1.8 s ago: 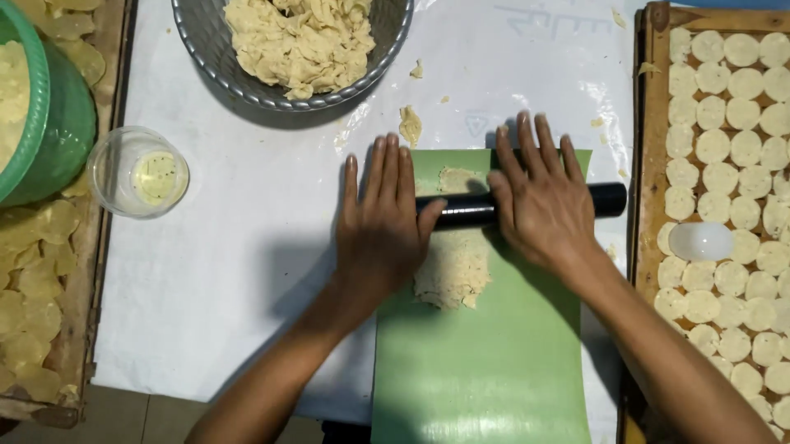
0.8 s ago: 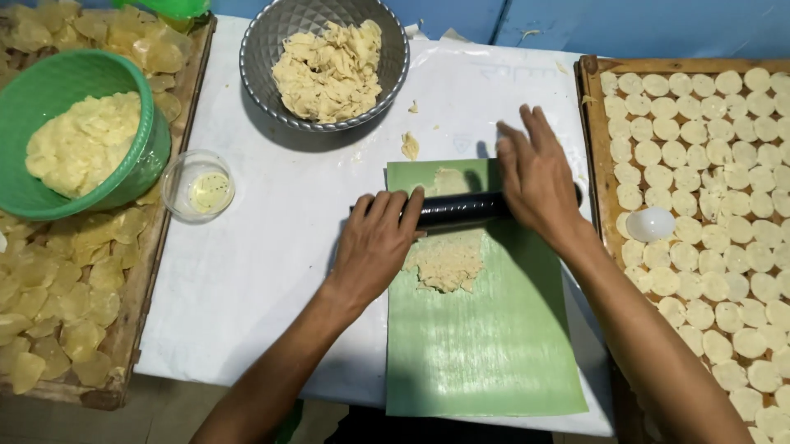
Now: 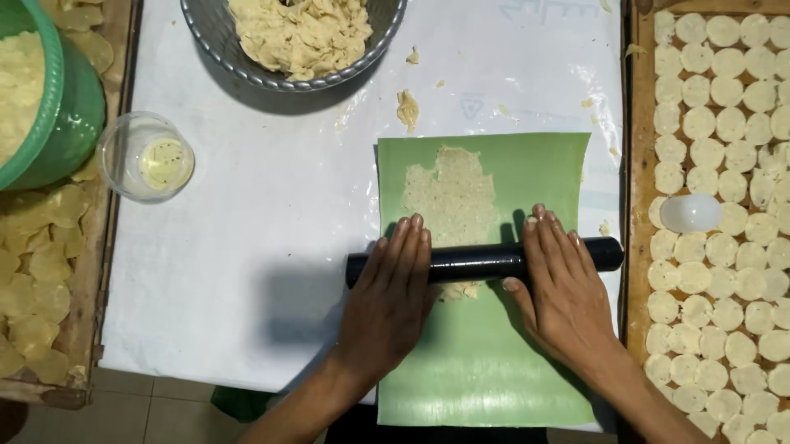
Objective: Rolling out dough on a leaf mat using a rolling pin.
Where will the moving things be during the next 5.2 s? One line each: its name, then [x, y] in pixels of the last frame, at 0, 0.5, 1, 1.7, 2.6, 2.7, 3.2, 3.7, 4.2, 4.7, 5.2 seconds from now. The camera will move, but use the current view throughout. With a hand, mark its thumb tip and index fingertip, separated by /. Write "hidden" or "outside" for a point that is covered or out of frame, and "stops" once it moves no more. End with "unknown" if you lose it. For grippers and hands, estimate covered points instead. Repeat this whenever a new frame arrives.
black rolling pin: [484, 261] [481, 203] [478, 206] [494, 268] [484, 207] [489, 215] [493, 276] [501, 258] [496, 253] [513, 326] [475, 195]
green leaf mat: [483, 279] [470, 240] [473, 224] [485, 232] [481, 213] stops
large flattened dough sheet: [451, 222] [457, 184] [459, 163] [461, 192] [452, 165] [447, 161] [446, 177] [448, 186] [448, 178] [450, 220] [450, 220]
left hand: [442, 285]/[427, 232] [438, 227]/[425, 178] [428, 174]/[405, 129] [399, 276]/[428, 238] [447, 164]/[413, 110] [448, 193]/[418, 142] [456, 337]/[438, 271] [431, 272]/[430, 220] [445, 232]/[417, 181] [443, 358]/[431, 314] [411, 216]/[403, 167]
right hand: [506, 279]/[532, 221] [494, 224]/[506, 171] [506, 176]/[525, 125] [470, 423]/[461, 342] [506, 153]/[526, 97] [503, 187]/[521, 133] [514, 329]/[538, 272] [528, 271]/[541, 229] [498, 244]/[519, 186] [523, 382]/[525, 354] [520, 370]/[519, 341]

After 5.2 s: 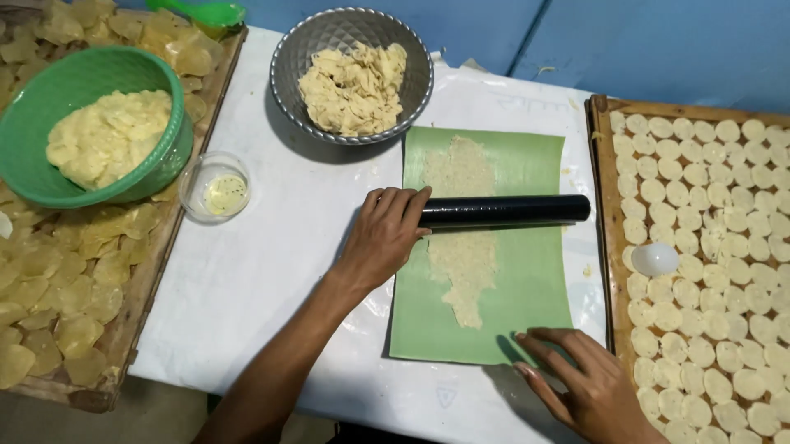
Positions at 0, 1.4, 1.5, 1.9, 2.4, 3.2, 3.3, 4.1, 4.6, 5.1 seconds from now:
black rolling pin: [481, 211] [460, 201] [461, 201] [485, 199] stops
left hand: [429, 228]/[425, 187] [431, 213]/[418, 188] [430, 212]/[418, 188] [425, 216]/[425, 191] [430, 219]/[424, 197] [433, 213]/[421, 197] stops
right hand: [522, 366]/[520, 337] [410, 74]/[409, 61] [415, 67]/[414, 53] [326, 122]/[321, 100] [355, 90]/[354, 74] [382, 98]/[383, 76] [385, 106]/[386, 87] [389, 94]/[384, 80] [394, 97]/[396, 92] [383, 104]/[381, 98]

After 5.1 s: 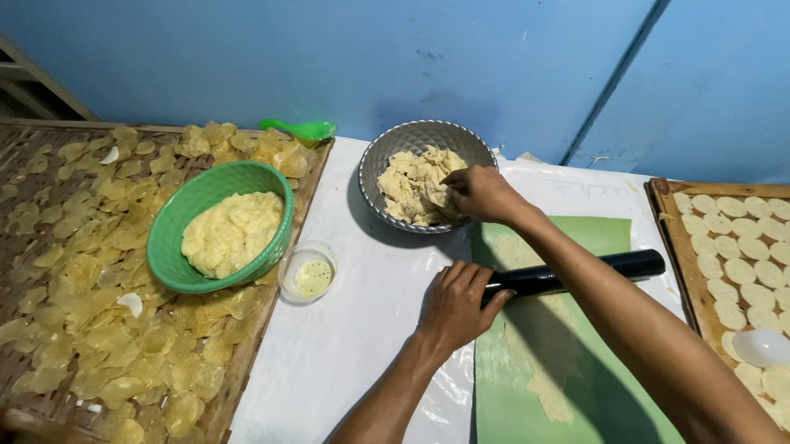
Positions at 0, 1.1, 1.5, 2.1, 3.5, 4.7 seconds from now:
black rolling pin: [555, 276] [555, 275] [555, 274] [553, 274] [560, 261] [561, 355]
large flattened dough sheet: [541, 322] [541, 322] [541, 322] [541, 322] [541, 322] [539, 305]
small dough piece: hidden hidden hidden [440, 201] [528, 368] hidden
left hand: [504, 292]/[490, 279] [505, 291]/[490, 276] [501, 294]/[486, 284] [502, 292]/[486, 281] [512, 297]/[492, 266] [512, 349]/[493, 305]
right hand: [450, 197]/[447, 191] [445, 196]/[447, 187] [454, 199]/[458, 191] [458, 204]/[451, 193] [526, 373]/[529, 359] [571, 327]/[570, 287]

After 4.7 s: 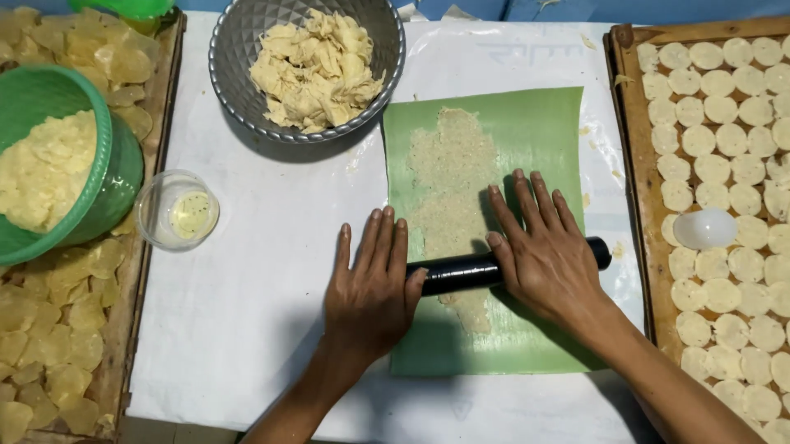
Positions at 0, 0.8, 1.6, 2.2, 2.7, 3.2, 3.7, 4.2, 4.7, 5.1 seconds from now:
black rolling pin: [476, 270] [473, 281] [481, 278] [491, 308] [491, 293] [494, 316] [495, 366] [468, 392] [441, 187] [449, 183]
green leaf mat: [486, 232] [486, 232] [486, 232] [486, 232] [486, 232] [486, 232] [486, 232] [476, 224] [495, 272] [495, 272]
large flattened dough sheet: [453, 216] [448, 213] [450, 240] [453, 231] [447, 223] [445, 221] [448, 225] [444, 230] [460, 285] [460, 285]
left hand: [421, 271]/[399, 222] [423, 292]/[397, 243] [422, 290]/[419, 252] [445, 327]/[428, 270] [450, 292]/[428, 240] [446, 326]/[415, 270] [451, 429]/[430, 382] [389, 389]/[391, 351] [400, 217]/[380, 173] [382, 223]/[377, 209]
right hand: [490, 236]/[495, 186] [490, 278]/[510, 217] [515, 264]/[521, 220] [494, 380]/[523, 278] [506, 350]/[510, 238] [519, 323]/[543, 262] [543, 424]/[553, 384] [579, 332]/[596, 298] [606, 361]/[618, 326] [363, 144]/[360, 119]

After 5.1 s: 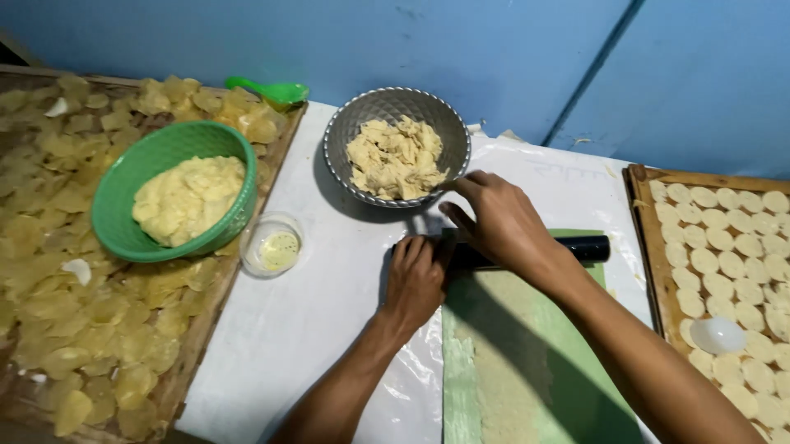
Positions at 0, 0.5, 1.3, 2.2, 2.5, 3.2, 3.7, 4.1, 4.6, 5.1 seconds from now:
black rolling pin: [500, 253] [499, 243] [503, 232] [503, 223] [500, 222] [531, 269] [539, 305] [530, 294] [531, 314] [523, 289]
green leaf mat: [531, 348] [531, 348] [531, 348] [532, 348] [514, 353] [499, 367] stops
large flattened dough sheet: [506, 352] [506, 352] [506, 352] [499, 344] [483, 352] [470, 370] stops
oblong dough lump: hidden hidden [641, 301] [609, 314] [609, 314] [609, 314] [587, 303] [573, 296] [572, 310] [569, 281]
left hand: [437, 280]/[437, 267] [454, 261]/[446, 231] [466, 257]/[450, 226] [467, 256]/[447, 227] [464, 255]/[445, 224] [480, 290]/[478, 251] [498, 314]/[505, 280] [511, 296]/[487, 256] [489, 330]/[494, 290] [513, 272]/[488, 239]
right hand: [449, 208]/[448, 191] [424, 150]/[424, 131] [586, 293]/[587, 283] [577, 238]/[588, 224] [573, 248]/[582, 245] [683, 225]/[654, 216] [568, 274]/[567, 250] [556, 249]/[567, 217] [559, 294]/[576, 255] [552, 238]/[564, 213]

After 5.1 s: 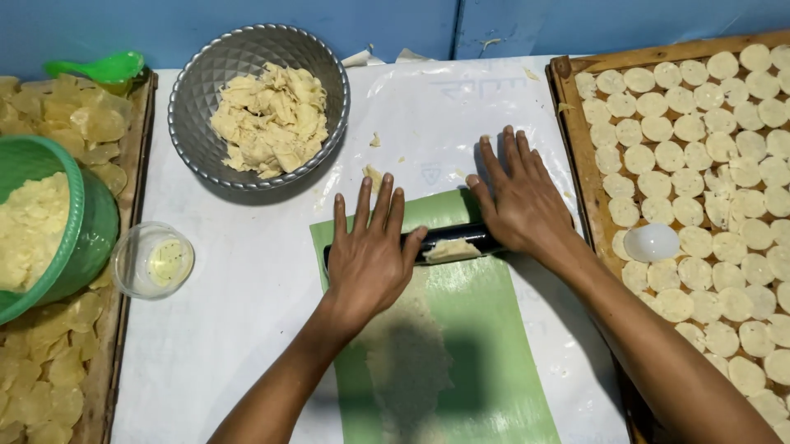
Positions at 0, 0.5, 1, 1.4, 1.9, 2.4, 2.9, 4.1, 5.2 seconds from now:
black rolling pin: [444, 244] [450, 235] [450, 246] [451, 220] [468, 225] [460, 274] [453, 219] [437, 185] [445, 191]
oblong dough lump: [452, 250] [447, 255] [445, 284] [460, 270] [465, 282] [464, 277] [465, 268] stops
left hand: [425, 230]/[398, 194] [421, 203]/[402, 173] [425, 268]/[419, 227] [426, 230]/[403, 216] [440, 267]/[409, 227] [446, 295]/[428, 253] [437, 179]/[407, 140] [421, 208]/[411, 166] [424, 146]/[388, 100]
right hand: [467, 179]/[484, 143] [451, 267]/[446, 232] [465, 302]/[446, 282] [469, 302]/[457, 288] [480, 328]/[469, 305] [492, 265]/[494, 223] [468, 148]/[477, 110] [482, 153]/[486, 139] [468, 114]/[476, 95]

